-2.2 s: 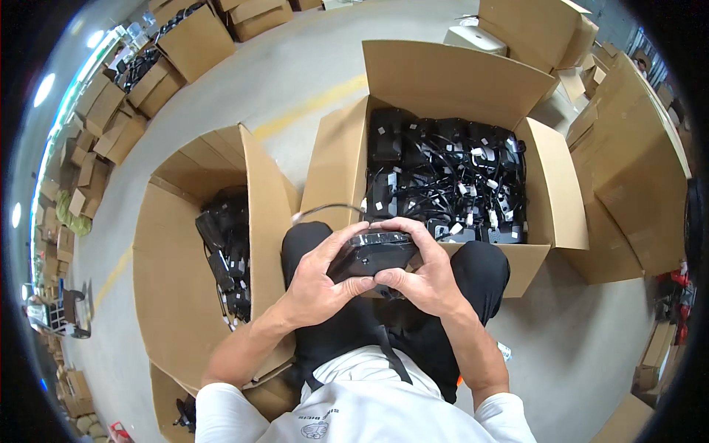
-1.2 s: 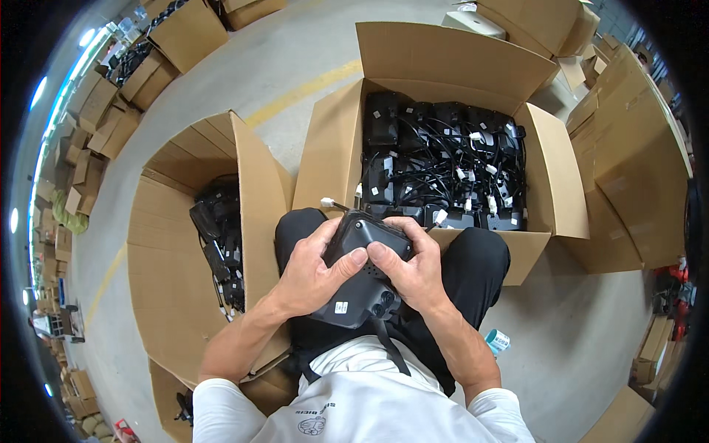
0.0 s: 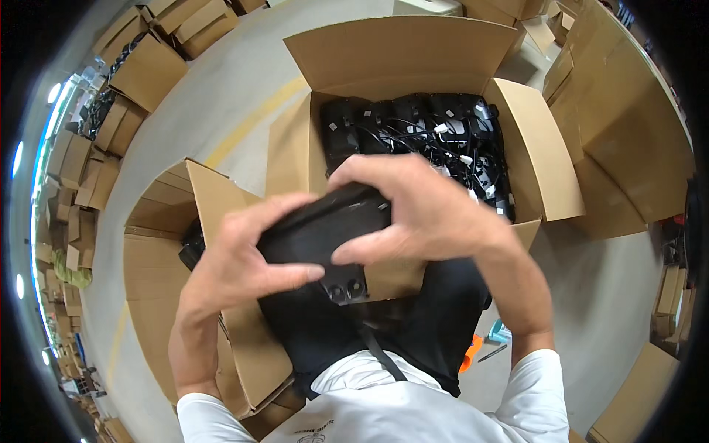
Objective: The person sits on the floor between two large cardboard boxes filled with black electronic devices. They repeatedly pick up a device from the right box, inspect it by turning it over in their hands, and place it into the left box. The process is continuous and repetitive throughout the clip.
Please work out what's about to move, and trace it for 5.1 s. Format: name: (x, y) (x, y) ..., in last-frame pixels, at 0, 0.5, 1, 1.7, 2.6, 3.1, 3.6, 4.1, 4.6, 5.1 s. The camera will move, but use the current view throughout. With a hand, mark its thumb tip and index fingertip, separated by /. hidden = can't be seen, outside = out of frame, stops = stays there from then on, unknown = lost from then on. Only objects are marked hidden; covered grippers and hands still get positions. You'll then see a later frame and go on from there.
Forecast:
pair of black display units with cables: (327, 230) (366, 101) (348, 179) stops
black display unit with cables: hidden hidden hidden hidden (162, 335) (185, 312) (228, 338) (304, 350) (302, 314) (304, 295)
black display unit with cables: hidden hidden hidden hidden (154, 305) (202, 303) (276, 297) (363, 339) (301, 278) (302, 268)
left hand: (314, 273)/(309, 200) (309, 189)/(312, 153) (179, 255)/(168, 239) (297, 336)/(291, 328) (150, 364)/(145, 349) (147, 345)/(152, 315) (193, 355)/(186, 289) (281, 343)/(283, 299) (273, 286)/(274, 279) (273, 306)/(254, 263)
right hand: (354, 257)/(342, 191) (380, 121)/(381, 120) (346, 192)/(361, 195) (381, 186)/(393, 177) (257, 281)/(251, 249) (227, 297)/(226, 283) (243, 289)/(253, 266) (274, 317)/(290, 307) (313, 310)/(340, 255) (325, 299)/(346, 236)

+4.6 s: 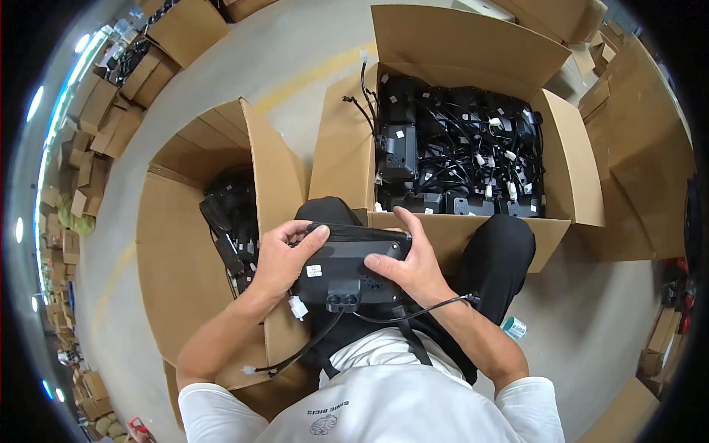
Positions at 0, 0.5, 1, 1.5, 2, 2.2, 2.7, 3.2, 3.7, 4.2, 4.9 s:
black display unit with cables: (349, 269) (363, 245) (377, 242) (371, 245) (381, 245) (383, 248) (386, 244) (371, 251) (126, 414) hidden hidden
black display unit with cables: (354, 230) (366, 216) (370, 215) (374, 215) (383, 223) (386, 224) (389, 223) (388, 229) (365, 239) (445, 216) (428, 234)
left hand: (326, 234)/(320, 230) (331, 251)/(312, 205) (355, 253)/(343, 216) (356, 255)/(340, 218) (362, 263)/(348, 211) (368, 265)/(353, 210) (367, 259)/(354, 207) (345, 259)/(334, 212) (135, 415)/(121, 418) (201, 285)/(192, 279) (243, 284)/(239, 284)
right hand: (368, 263)/(395, 215) (386, 252)/(411, 194) (395, 250)/(413, 211) (395, 251)/(408, 220) (402, 262)/(416, 217) (404, 267)/(418, 218) (405, 269)/(420, 213) (406, 269)/(422, 237) (409, 218)/(409, 210) (478, 217)/(460, 205) (452, 238)/(445, 216)

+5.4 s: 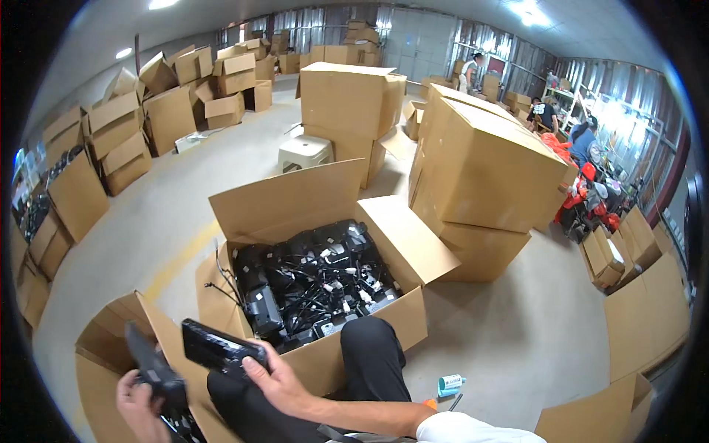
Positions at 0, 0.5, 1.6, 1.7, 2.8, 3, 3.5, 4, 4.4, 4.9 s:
black display unit with cables: (224, 348) (300, 347) (277, 353) (277, 354) (310, 294) (312, 304) hidden hidden hidden hidden
black display unit with cables: (155, 365) (276, 365) (283, 369) (282, 370) (301, 285) (297, 300) stops
black display unit with cables: hidden hidden hidden hidden hidden hidden outside outside (161, 383) (225, 299)
left hand: (146, 387)/(139, 374) (245, 356)/(234, 333) (276, 372)/(257, 362) (277, 372)/(257, 363) (147, 330)/(133, 307) (138, 393)/(129, 387) outside outside (156, 381)/(167, 380) (261, 431)/(256, 429)
right hand: (246, 360)/(242, 342) (297, 381)/(296, 346) (303, 365)/(306, 348) (304, 366)/(306, 349) (306, 290)/(307, 296) (310, 297)/(312, 305) (339, 299)/(343, 295) (308, 314)/(306, 307) (197, 399)/(149, 373) (252, 323)/(252, 296)

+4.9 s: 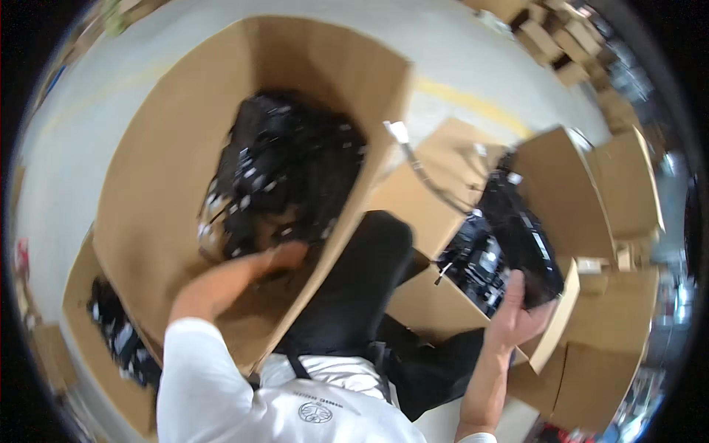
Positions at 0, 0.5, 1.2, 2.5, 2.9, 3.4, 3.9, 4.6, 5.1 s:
black display unit with cables: (521, 238) (528, 280) (536, 255) (524, 306) (501, 293) hidden hidden hidden hidden
black display unit with cables: hidden (291, 166) (500, 268) (526, 298) (504, 287) (513, 292) stops
black display unit with cables: hidden hidden hidden hidden hidden hidden hidden (337, 173) (309, 169)
left hand: (316, 264)/(314, 256) (295, 179)/(304, 163) (512, 281)/(508, 243) (507, 251)/(517, 246) (443, 188)/(468, 170) (261, 210)/(255, 203) (268, 224)/(270, 222) (294, 185)/(294, 185) (329, 218)/(327, 209)
right hand: (514, 285)/(538, 273) (520, 307)/(541, 295) (531, 349)/(558, 335) (538, 301)/(524, 299) (515, 295)/(501, 294) (516, 299)/(504, 307) (530, 293)/(534, 286) (360, 205)/(376, 180) (315, 199)/(338, 181)

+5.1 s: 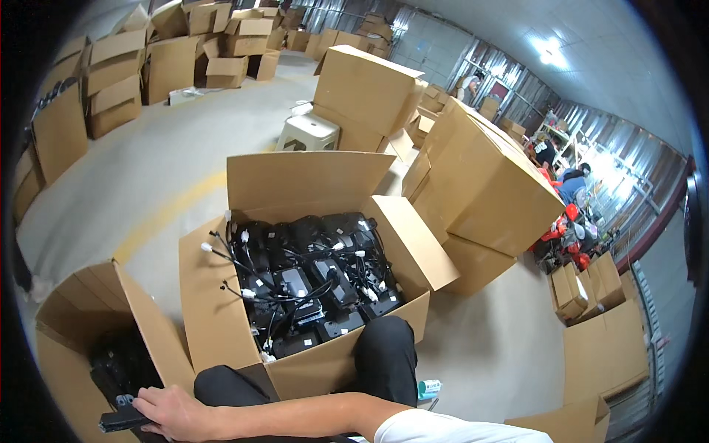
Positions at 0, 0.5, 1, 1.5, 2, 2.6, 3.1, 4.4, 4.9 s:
black display unit with cables: (127, 418) (131, 413) (118, 386) (172, 414) (204, 404) (274, 374) (379, 262) hidden hidden
black display unit with cables: hidden hidden outside outside (225, 423) (283, 396) (390, 253) (352, 264) (360, 264)
left hand: (192, 401)/(184, 396) (270, 393)/(257, 382) unknown
right hand: (154, 426)/(142, 405) (154, 423)/(148, 402) (143, 407)/(138, 384) (235, 434)/(207, 384) (243, 413)/(234, 370) (311, 407)/(289, 358) (392, 256)/(385, 265) (368, 268)/(367, 274) (382, 277)/(386, 271)

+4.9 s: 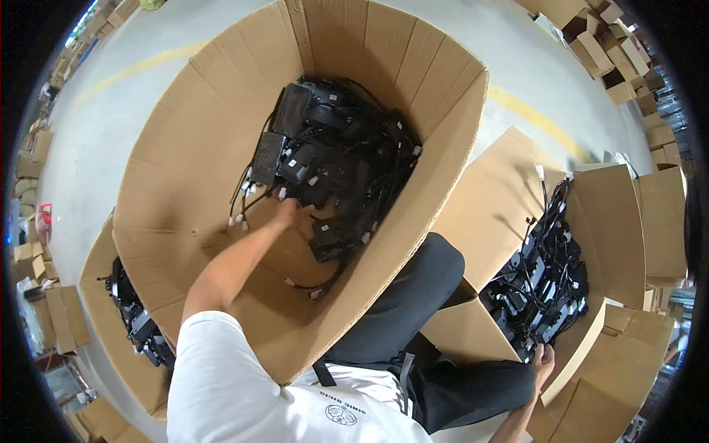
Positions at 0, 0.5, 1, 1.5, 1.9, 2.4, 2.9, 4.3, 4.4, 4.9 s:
pair of black display units with cables: hidden hidden (320, 201) (520, 398) (544, 367) (562, 338) (531, 316) (505, 347) (507, 349) (498, 346)
left hand: (305, 211)/(293, 209) (332, 200)/(333, 185) (322, 130)/(308, 140) unknown
right hand: (536, 340)/(539, 340) (536, 342)/(535, 342) (532, 335)/(528, 335) (491, 329)/(493, 245) (513, 324)/(492, 300) (553, 342)/(557, 323) (536, 346)/(542, 327) (511, 364)/(517, 341) (509, 368)/(521, 344) (472, 373)/(491, 373)

